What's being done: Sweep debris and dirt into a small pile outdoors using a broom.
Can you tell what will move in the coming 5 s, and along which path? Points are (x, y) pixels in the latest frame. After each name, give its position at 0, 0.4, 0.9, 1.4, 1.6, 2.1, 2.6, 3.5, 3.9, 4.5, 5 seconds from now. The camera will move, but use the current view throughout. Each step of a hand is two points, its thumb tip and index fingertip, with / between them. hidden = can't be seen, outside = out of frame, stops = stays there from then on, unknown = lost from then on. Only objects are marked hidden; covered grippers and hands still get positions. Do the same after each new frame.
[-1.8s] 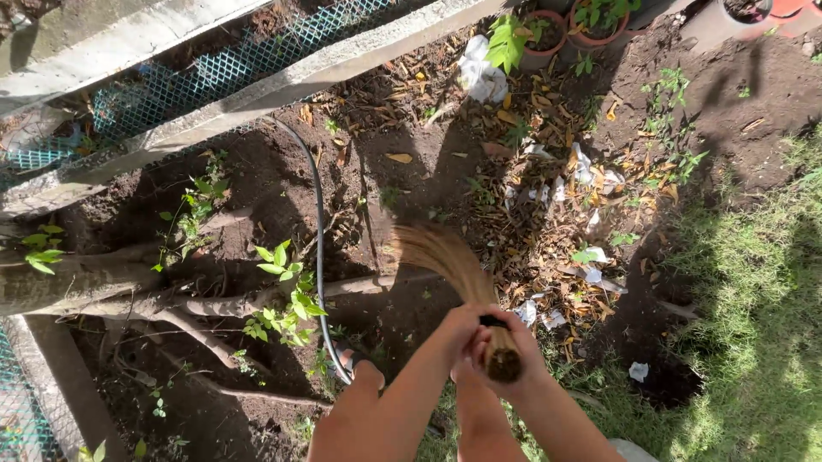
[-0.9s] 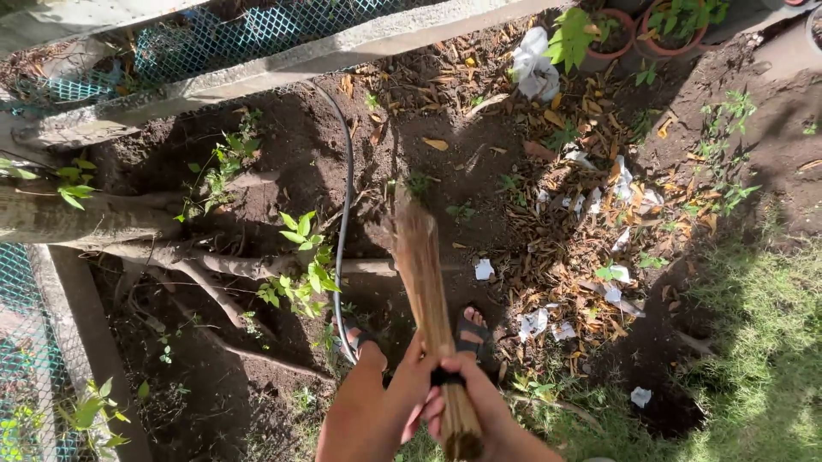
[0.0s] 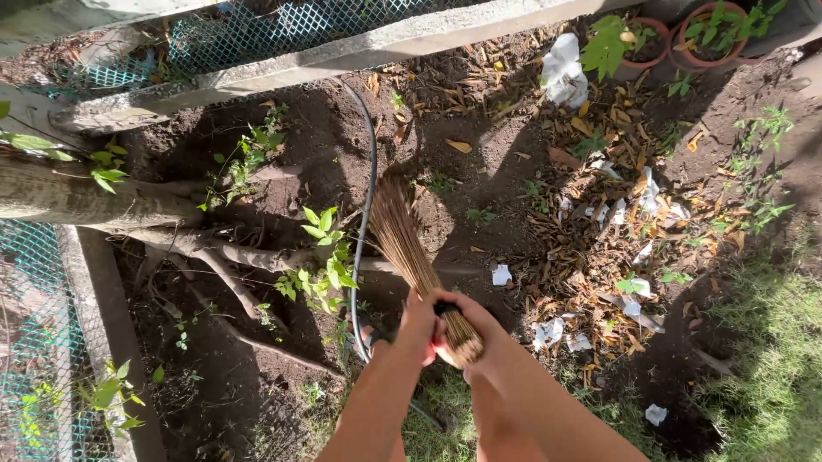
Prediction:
stick broom with black band: (416, 266) (411, 302) (408, 300) (423, 313) (401, 291) (406, 283) (434, 266) (433, 202) (407, 108) (433, 185) (481, 135)
left hand: (433, 295)/(426, 291) (422, 330)/(403, 316) (418, 333)/(397, 319) (425, 350)/(424, 343) (418, 311)/(412, 307) (415, 305)/(406, 289) (433, 303)/(427, 293) (422, 224)/(419, 205) (404, 124)/(412, 125) (410, 209)/(415, 198) (413, 191)/(405, 191)
right hand: (442, 295)/(430, 314) (431, 328)/(424, 350) (427, 338)/(414, 359) (431, 354)/(422, 374) (419, 319)/(411, 335) (422, 312)/(413, 325) (442, 304)/(428, 313) (446, 216)/(434, 221) (419, 117)/(413, 128) (440, 192)/(421, 198) (503, 155)/(479, 162)

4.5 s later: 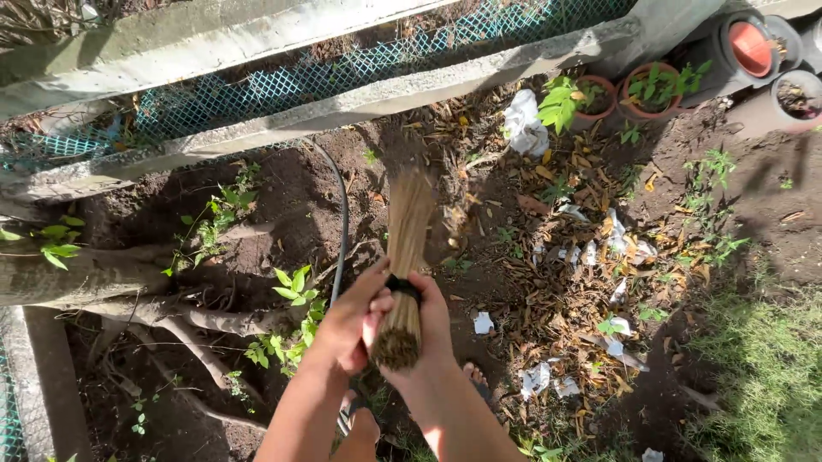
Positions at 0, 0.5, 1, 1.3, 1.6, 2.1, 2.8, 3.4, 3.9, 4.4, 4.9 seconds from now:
stick broom with black band: (405, 259) (451, 199) (434, 268) (491, 354) (347, 293) (394, 385) (397, 459) outside outside outside outside
small white paper scrap: (483, 322) (483, 322) (483, 322) (483, 322) (483, 322) (483, 322) (483, 322) (483, 322) (522, 346) (568, 322) (542, 342)
pile of dry leaves and litter: (584, 282) (584, 282) (584, 282) (586, 308) (580, 298) (580, 298) (580, 298) (580, 298) (580, 298) (712, 375) (616, 283)
left hand: (382, 282)/(388, 266) (384, 262)/(378, 258) (390, 285)/(391, 283) (399, 316)/(402, 315) (331, 326)/(343, 325) (343, 348)/(348, 346) (376, 384)/(372, 384) (374, 396)/(363, 390) (413, 409)/(399, 400) (474, 414)/(458, 400) (481, 410)/(453, 389)
right hand: (410, 273)/(389, 282) (476, 219)/(452, 226) (464, 298)/(440, 310) (489, 388)/(462, 394) (352, 323)/(332, 342) (371, 432)/(353, 442) outside outside outside outside outside

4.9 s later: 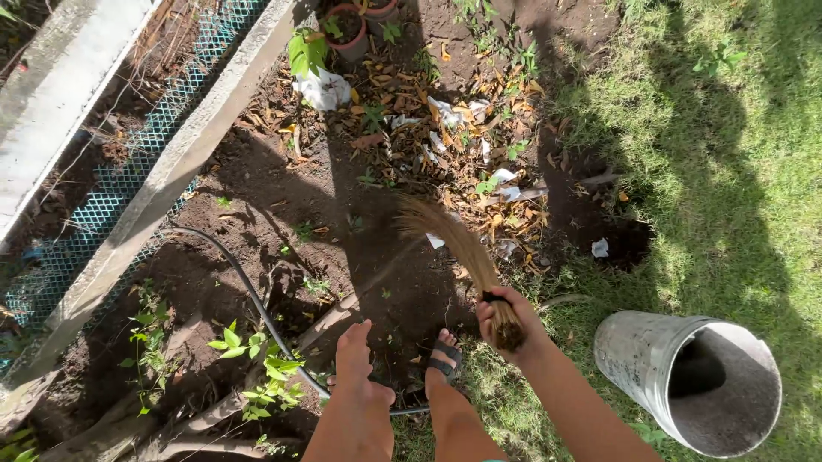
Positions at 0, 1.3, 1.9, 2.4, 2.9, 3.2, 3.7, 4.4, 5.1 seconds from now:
stick broom with black band: (474, 263) (236, 45) (147, 98) (283, 28) outside (282, 14) (352, 37) (384, 95) (462, 153)
large crumpled white paper: (322, 89) (322, 89) (322, 89) (322, 89) outside outside (289, 19) (344, 4) (485, 32)
small white paper scrap: (435, 239) hidden (459, 240) stops
pile of dry leaves and litter: (462, 167) (462, 167) (462, 167) (462, 167) (462, 167) (462, 167) (462, 167) (448, 104) (485, 123)
left hand: (367, 322)/(355, 324) (230, 152)/(239, 165) (200, 174)/(217, 189) (221, 171)/(232, 188) (244, 119)/(253, 136) (251, 88)/(265, 106) (244, 91)/(265, 119) (282, 122)/(290, 142) (330, 141)/(327, 161)
right hand: (495, 286)/(486, 297) (267, 43)/(243, 65) (193, 83)/(164, 105) outside/(317, 17) outside outside/(290, 9) (374, 51)/(365, 65) (406, 118)/(385, 125) (475, 191)/(457, 193)

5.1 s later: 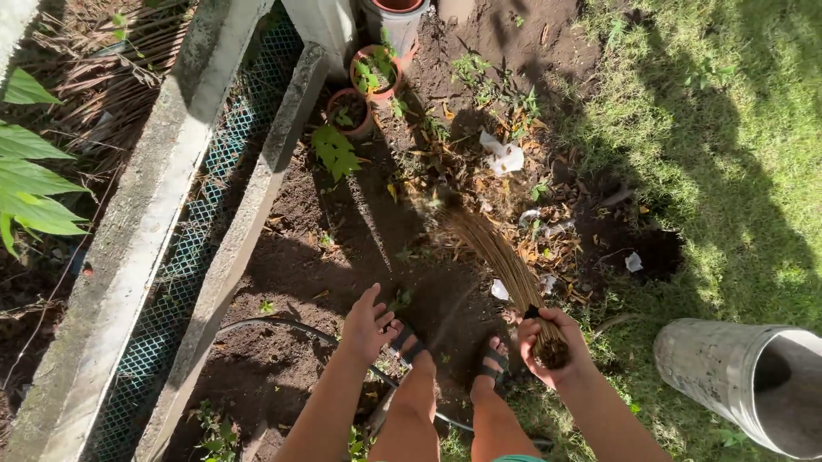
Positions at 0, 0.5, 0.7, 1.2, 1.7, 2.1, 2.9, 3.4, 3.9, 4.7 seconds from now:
stick broom with black band: (511, 272) (515, 289) (583, 299) (557, 312) (538, 313) (397, 411) (335, 421) (385, 432) (441, 418) (466, 334)
pile of dry leaves and litter: (514, 218) (533, 227) (548, 227) (546, 232) (546, 233) (526, 236) stops
left hand: (375, 287)/(370, 296) (460, 308)/(447, 312) (466, 320)/(452, 324) (457, 341)/(442, 344) (449, 351)/(434, 354) (405, 403)/(417, 412) (363, 432)/(374, 441) (402, 448)/outside (460, 436)/(466, 446) (486, 344)/(490, 356)
right hand: (538, 312)/(519, 314) (546, 319)/(529, 328) (611, 340)/(595, 345) (567, 353)/(561, 361) (541, 357)/(537, 367) outside (373, 459)/outside outside outside (493, 365)/(493, 371)

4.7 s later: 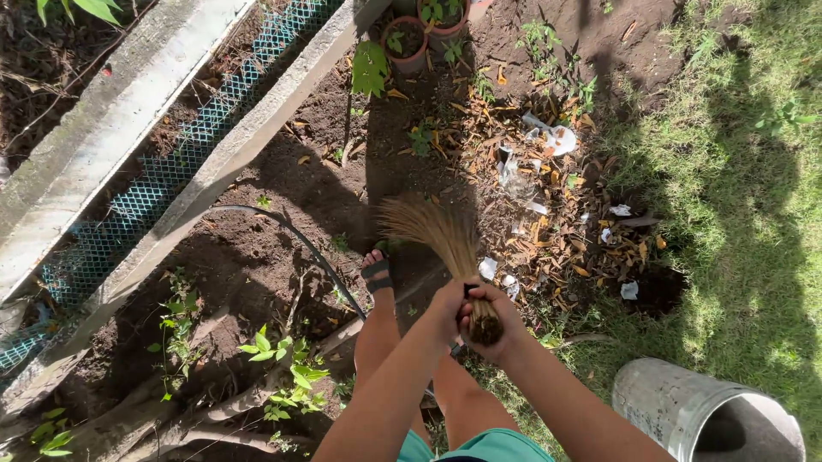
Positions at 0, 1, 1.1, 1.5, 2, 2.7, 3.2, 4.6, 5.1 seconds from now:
stick broom with black band: (457, 257) (299, 262) (254, 241) (294, 141) (272, 201) (340, 97) (303, 50) (371, 92) (447, 78)
left hand: (472, 276)/(471, 287) (308, 279)/(310, 292) (273, 261)/(273, 269) (302, 162)/(312, 165) (275, 211)/(273, 236) (357, 108)/(357, 121) (282, 113)/(300, 120) (319, 125)/(332, 127) (345, 131)/(353, 137)
right hand: (473, 290)/(471, 295) (309, 292)/(306, 303) (275, 266)/(274, 278) (304, 162)/(301, 167) (267, 214)/(263, 222) (361, 102)/(356, 105) (320, 68)/(308, 72) (345, 73)/(334, 81) (466, 104)/(451, 100)

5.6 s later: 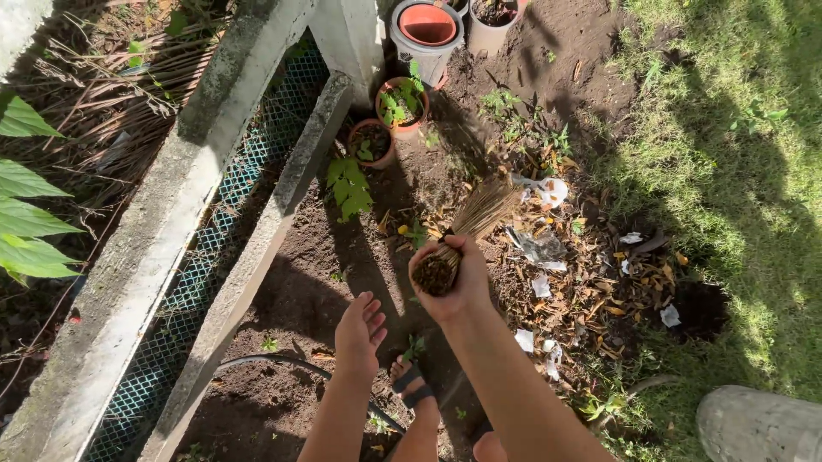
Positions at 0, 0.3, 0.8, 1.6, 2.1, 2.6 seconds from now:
stick broom with black band: (467, 227) (456, 212) (409, 328) (490, 335) (471, 373) (573, 362)
large crumpled white paper: (546, 190) (546, 190) (566, 213) (589, 215) stops
pile of dry leaves and litter: (569, 263) (569, 263) (560, 268) (594, 282) (594, 282) (626, 290)
left hand: (362, 296)/(371, 292) (367, 284)/(375, 280) (360, 330)/(369, 326) (508, 358)/(493, 345) (486, 410)/(453, 392) (573, 416)/(562, 383)
right hand: (450, 237)/(441, 242) (467, 235)/(455, 239) (393, 380)/(394, 388) (505, 382)/(504, 393) (486, 442)/(486, 457) (550, 438)/(545, 449)

